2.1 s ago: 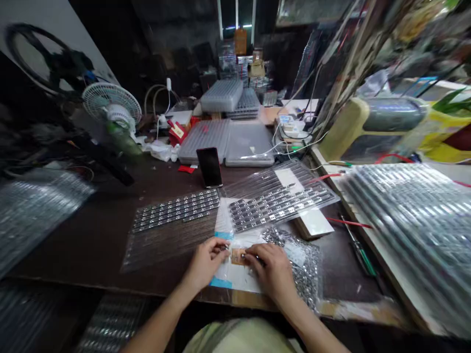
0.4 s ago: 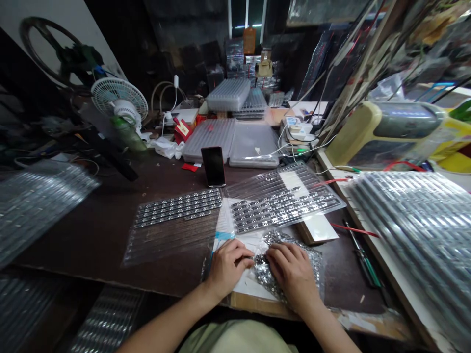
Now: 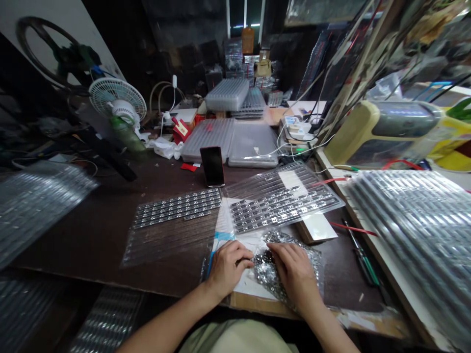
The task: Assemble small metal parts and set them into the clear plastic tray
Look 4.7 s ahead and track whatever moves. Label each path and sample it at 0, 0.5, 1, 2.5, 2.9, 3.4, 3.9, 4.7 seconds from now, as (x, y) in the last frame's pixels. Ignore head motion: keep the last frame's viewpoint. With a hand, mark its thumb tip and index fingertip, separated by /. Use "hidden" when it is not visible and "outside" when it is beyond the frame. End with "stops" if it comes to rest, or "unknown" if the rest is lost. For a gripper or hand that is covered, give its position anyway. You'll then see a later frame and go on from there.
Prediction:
small metal part: (217, 221) (211, 210) hidden hidden hidden hidden hidden hidden
small metal part: hidden hidden hidden (243, 257) (242, 257) (233, 248) (242, 250) hidden
left hand: (252, 261)/(255, 260) (220, 208)/(220, 207) (242, 188)/(243, 189) (244, 258)/(246, 254) (239, 255)/(244, 254) (235, 248)/(238, 247) (243, 251)/(246, 248) (248, 253)/(253, 254)
right hand: (276, 254)/(268, 248) (253, 256)/(247, 258) (243, 255)/(239, 255) (268, 258)/(263, 257) (252, 257)/(253, 259) (251, 258)/(242, 247) (267, 256)/(262, 255) (270, 255)/(265, 253)

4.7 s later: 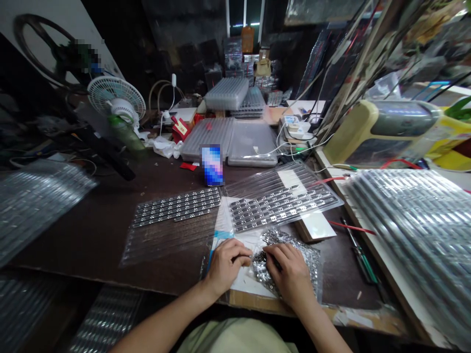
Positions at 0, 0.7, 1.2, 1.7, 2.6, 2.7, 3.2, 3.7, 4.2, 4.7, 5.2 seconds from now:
small metal part: hidden hidden hidden hidden (213, 238) (220, 239) (227, 244) (242, 254) (233, 244) (231, 243) (238, 246)
left hand: (247, 252)/(252, 252) (211, 197)/(214, 191) (234, 199)/(235, 200) (231, 202)/(232, 200) (217, 241)/(218, 237) (224, 241)/(226, 237) (229, 243)/(233, 241) (242, 256)/(245, 252) (235, 247)/(240, 245) (232, 243)/(236, 241) (240, 247)/(243, 244)
right hand: (269, 253)/(264, 251) (268, 253)/(263, 253) (269, 253)/(264, 251) (241, 256)/(243, 258) (272, 263)/(258, 252) (271, 262)/(262, 254) (269, 252)/(262, 250) (272, 254)/(266, 253) (248, 254)/(248, 258) (257, 257)/(246, 244) (269, 257)/(263, 255)

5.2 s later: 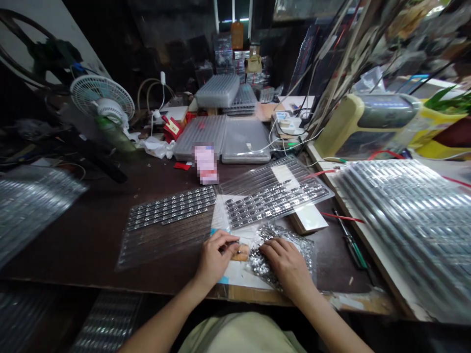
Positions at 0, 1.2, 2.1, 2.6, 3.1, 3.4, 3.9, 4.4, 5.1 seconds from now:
small metal part: hidden hidden (216, 202) (231, 246) (240, 252) (240, 252) (230, 242) (232, 240) hidden
left hand: (237, 243)/(240, 241) (210, 206)/(210, 204) (216, 208)/(220, 204) (232, 247)/(235, 245) (239, 252)/(244, 249) (237, 251)/(242, 250) (230, 243)/(234, 241) (231, 241)/(235, 240) (247, 253)/(252, 251)
right hand: (265, 251)/(260, 249) (243, 251)/(243, 253) (274, 258)/(256, 248) (264, 247)/(260, 247) (269, 243)/(261, 242) (252, 247)/(253, 249) (239, 251)/(234, 250) (269, 252)/(262, 247) (266, 247)/(263, 246)

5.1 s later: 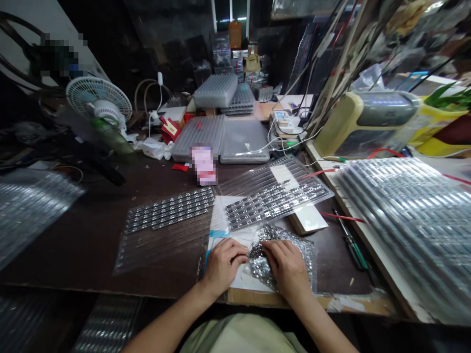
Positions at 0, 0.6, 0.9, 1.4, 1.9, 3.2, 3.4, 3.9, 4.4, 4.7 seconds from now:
small metal part: hidden hidden hidden (200, 208) (228, 246) (226, 242) (227, 242) (236, 243) hidden hidden
left hand: (246, 255)/(251, 252) (212, 206)/(212, 205) (215, 207)/(217, 207) (201, 208)/(204, 206) (228, 247)/(231, 243) (227, 242)/(231, 241) (228, 243)/(232, 241) (237, 243)/(240, 241) (246, 254)/(250, 251) (241, 244)/(245, 242)
right hand: (265, 248)/(262, 247) (257, 253)/(251, 254) (237, 252)/(240, 256) (241, 251)/(236, 246) (263, 254)/(258, 253) (235, 252)/(232, 252) (249, 255)/(239, 243) (261, 251)/(257, 248) (264, 248)/(260, 248) (267, 248)/(261, 246)

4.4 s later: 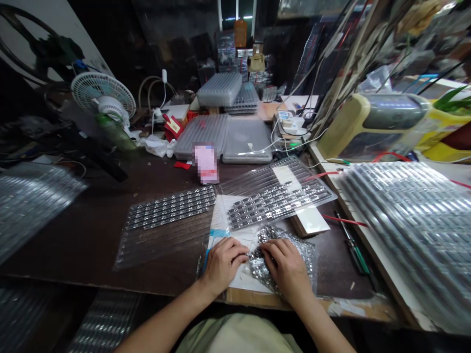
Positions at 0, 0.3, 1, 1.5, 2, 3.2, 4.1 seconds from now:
small metal part: hidden hidden hidden hidden hidden (238, 253) (230, 244)
left hand: (246, 254)/(250, 251) (241, 244)/(245, 242) (203, 209)/(207, 207) (213, 201)/(213, 203) (223, 203)/(224, 204) (238, 253)/(242, 249) (229, 244)/(234, 243)
right hand: (265, 249)/(261, 248) (267, 249)/(262, 247) (243, 252)/(246, 256) (237, 250)/(236, 253) (239, 251)/(236, 246) (266, 247)/(261, 246) (239, 252)/(233, 249)

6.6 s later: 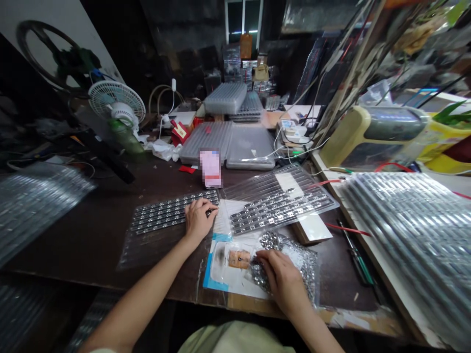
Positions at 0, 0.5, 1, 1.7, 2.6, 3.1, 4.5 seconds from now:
small metal part: hidden hidden (214, 242) (226, 247) (240, 258) (230, 246) hidden
left hand: (216, 208)/(217, 207) (236, 214)/(235, 215) (216, 242)/(217, 238) (227, 249)/(231, 246) (240, 258)/(246, 256) (231, 247)/(236, 245) (248, 260)/(254, 258)
right hand: (264, 258)/(258, 257) (249, 257)/(248, 259) (239, 256)/(236, 257) (270, 264)/(261, 258) (265, 255)/(260, 254) (239, 256)/(235, 256) (271, 255)/(261, 248)

